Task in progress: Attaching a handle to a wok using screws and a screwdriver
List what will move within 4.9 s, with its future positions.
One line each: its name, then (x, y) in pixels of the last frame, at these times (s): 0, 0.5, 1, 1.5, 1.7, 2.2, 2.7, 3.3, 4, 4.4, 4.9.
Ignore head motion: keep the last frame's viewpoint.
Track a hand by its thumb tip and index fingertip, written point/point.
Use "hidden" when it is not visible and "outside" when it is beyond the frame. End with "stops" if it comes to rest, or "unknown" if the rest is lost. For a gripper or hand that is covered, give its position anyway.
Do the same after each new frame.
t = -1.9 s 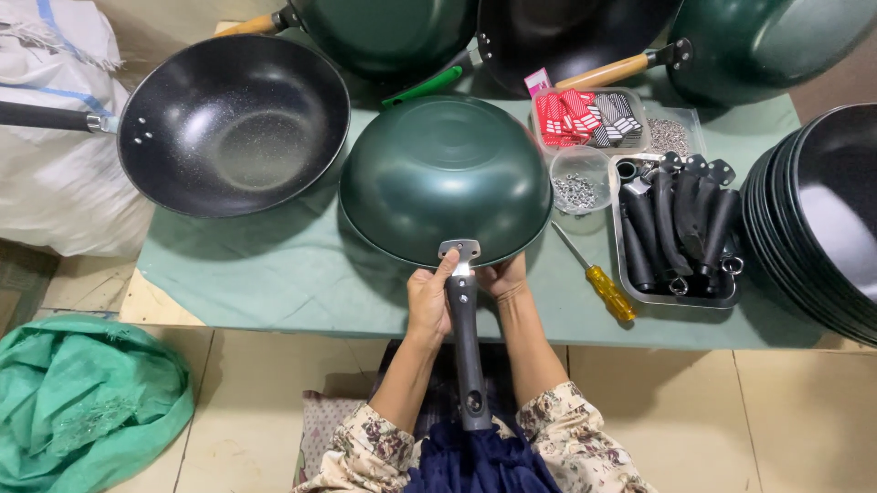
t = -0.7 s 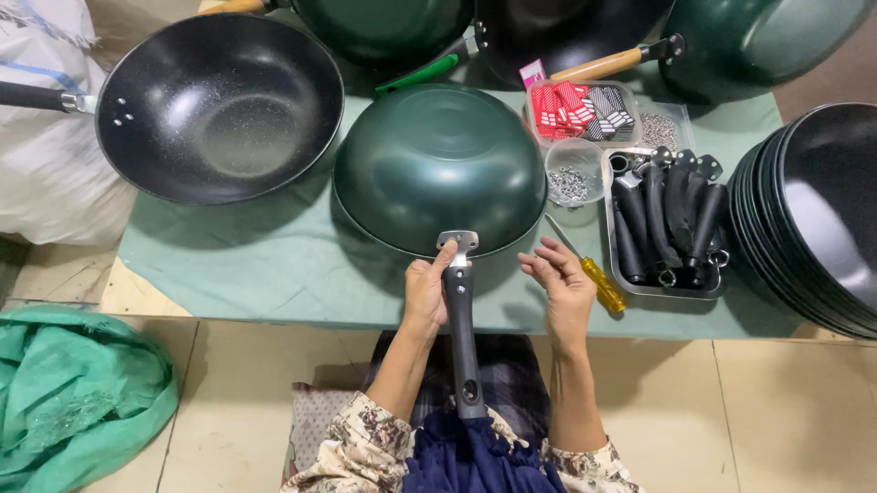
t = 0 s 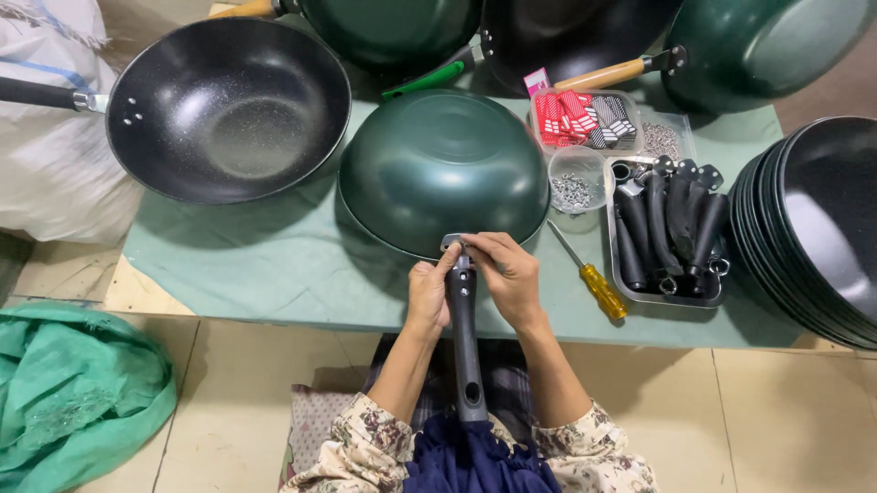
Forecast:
right hand: (469, 248)/(464, 237) (469, 239)/(463, 231) (465, 240)/(461, 235) (468, 236)/(460, 232) (466, 239)/(461, 235) (471, 237)/(458, 237) (465, 231)/(462, 229) (471, 228)/(459, 233) (473, 229)/(463, 233) (474, 229)/(459, 233) (465, 233)/(457, 229)

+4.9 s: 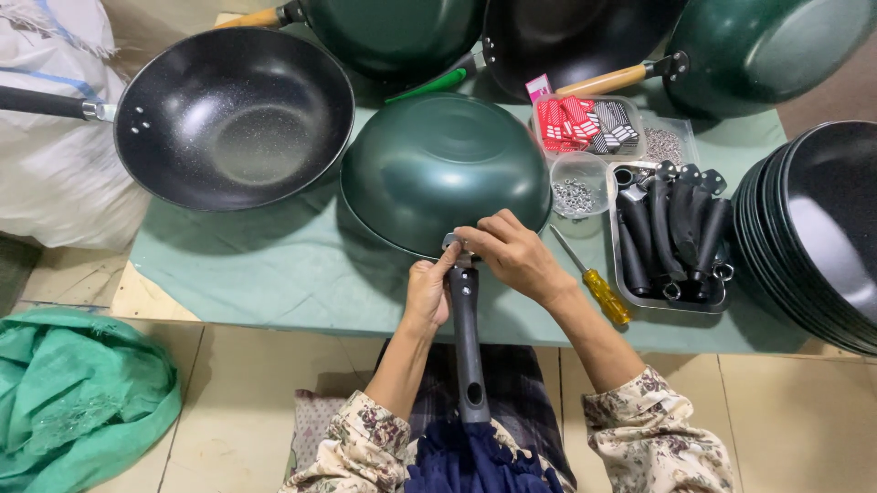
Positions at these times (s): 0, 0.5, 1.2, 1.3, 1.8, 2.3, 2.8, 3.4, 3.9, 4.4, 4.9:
left hand: (461, 244)/(465, 255) (462, 242)/(465, 254) (456, 247)/(456, 240) (457, 251)/(455, 243) (455, 238)/(451, 227) (454, 244)/(457, 250) (453, 240)/(457, 255) (451, 243)/(452, 245) (453, 242)/(453, 241) (453, 239)/(455, 246) (452, 242)/(453, 249)

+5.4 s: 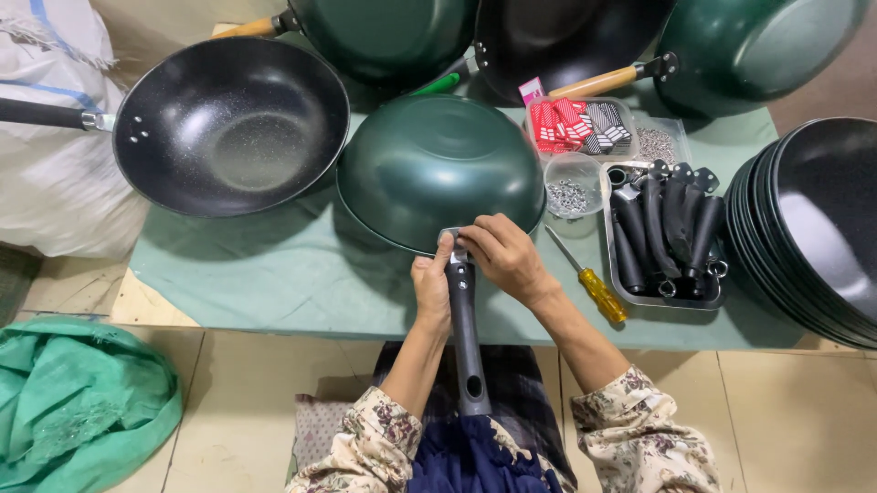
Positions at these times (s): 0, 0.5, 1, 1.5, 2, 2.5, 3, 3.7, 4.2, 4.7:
right hand: (461, 233)/(462, 229) (459, 236)/(465, 231) (457, 233)/(463, 230) (456, 236)/(463, 231) (454, 236)/(467, 233) (463, 232)/(458, 234) (461, 233)/(460, 232) (459, 236)/(458, 232) (461, 241)/(476, 241) (494, 233)/(460, 236)

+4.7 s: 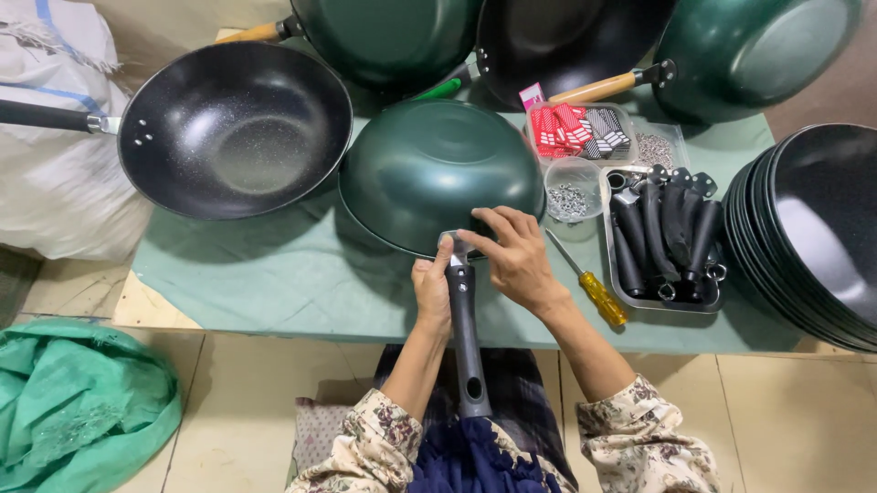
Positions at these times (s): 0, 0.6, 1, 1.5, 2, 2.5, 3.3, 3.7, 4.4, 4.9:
dark green wok: (443, 178) (442, 180) (442, 180) (440, 187) (438, 192) stops
black handle with metal bracket: (466, 331) (466, 332) (468, 333) (460, 340) (457, 343) (453, 347) (441, 283) stops
left hand: (450, 244)/(450, 253) (447, 250)/(447, 249) (450, 253)/(449, 253) (445, 264)/(442, 259) (442, 259)/(436, 250) (437, 273)/(426, 267) (514, 215)/(526, 200) (569, 187)/(570, 186) (553, 175)/(548, 171) (561, 172)/(556, 166)
right hand: (497, 236)/(463, 238) (464, 235)/(459, 236) (460, 238)/(464, 240) (455, 253)/(459, 253) (451, 263)/(456, 265) (446, 272)/(451, 273) (570, 216)/(571, 210) (589, 185)/(590, 188) (578, 176)/(579, 181) (576, 177)/(578, 179)

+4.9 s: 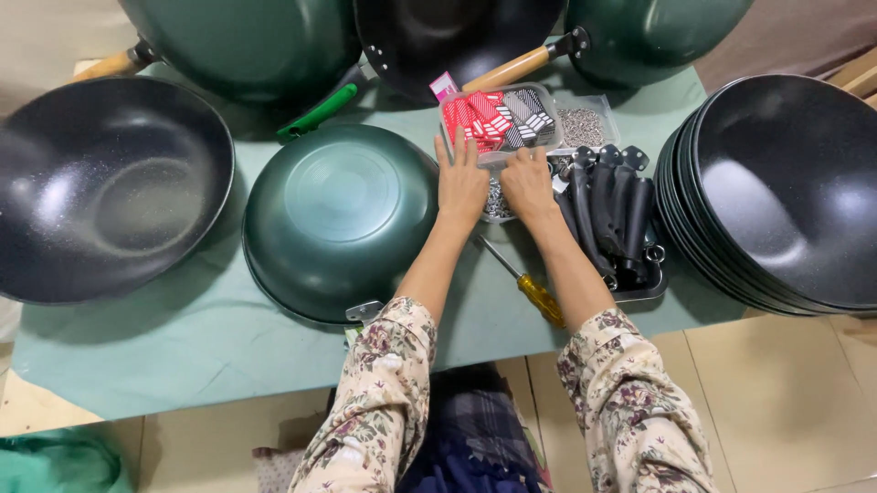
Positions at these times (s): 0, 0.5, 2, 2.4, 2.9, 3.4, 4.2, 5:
black handle with metal bracket: (367, 316) (367, 316) (367, 316) (367, 316) (367, 316) (367, 316) (387, 382) (379, 385)
small silver screw: hidden hidden (517, 192) (458, 241) (440, 289) (436, 291) (441, 281) hidden
left hand: (484, 175)/(479, 168) (500, 189)/(491, 183) (502, 183)/(495, 176) (455, 271)/(450, 269) (367, 322)/(371, 315) (350, 331)/(347, 319) (344, 302)/(324, 299) (337, 293)/(316, 274)
right hand: (505, 174)/(508, 175) (509, 181)/(509, 175) (518, 195)/(518, 188) (464, 249)/(457, 242) (446, 290)/(439, 286) (442, 296)/(433, 287) (450, 286)/(437, 276) (403, 281)/(405, 283)

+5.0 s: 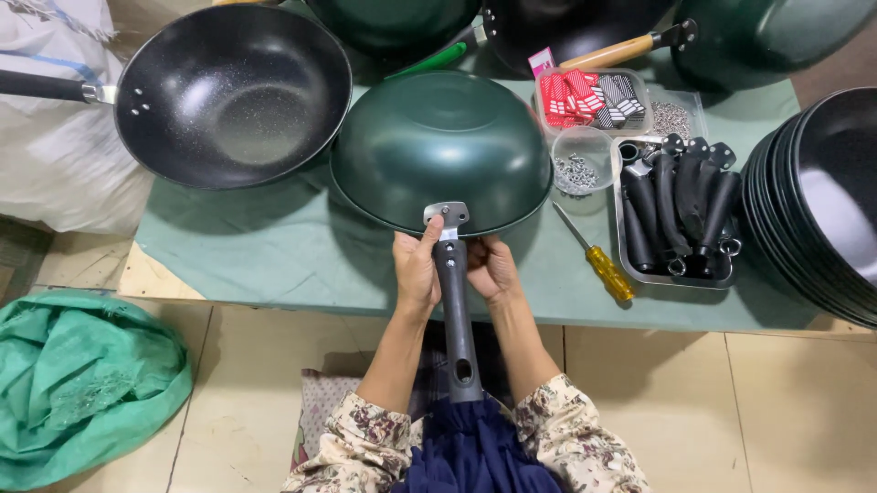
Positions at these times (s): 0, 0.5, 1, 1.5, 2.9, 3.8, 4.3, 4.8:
black handle with metal bracket: (456, 307) (456, 311) (455, 312) (454, 314) (451, 315) (449, 293) (454, 285) (456, 296)
left hand: (437, 214)/(419, 195) (439, 220)/(420, 200) (438, 221)/(418, 201) (436, 225)/(418, 206) (434, 226)/(417, 207) (435, 207)/(424, 190) (435, 195)/(424, 181) (441, 205)/(427, 186)
right hand: (478, 229)/(480, 231) (454, 223)/(452, 201) (450, 224)/(452, 200) (456, 227)/(458, 207) (467, 231)/(465, 216) (466, 222)/(466, 201) (464, 201)/(465, 186) (454, 201)/(461, 196)

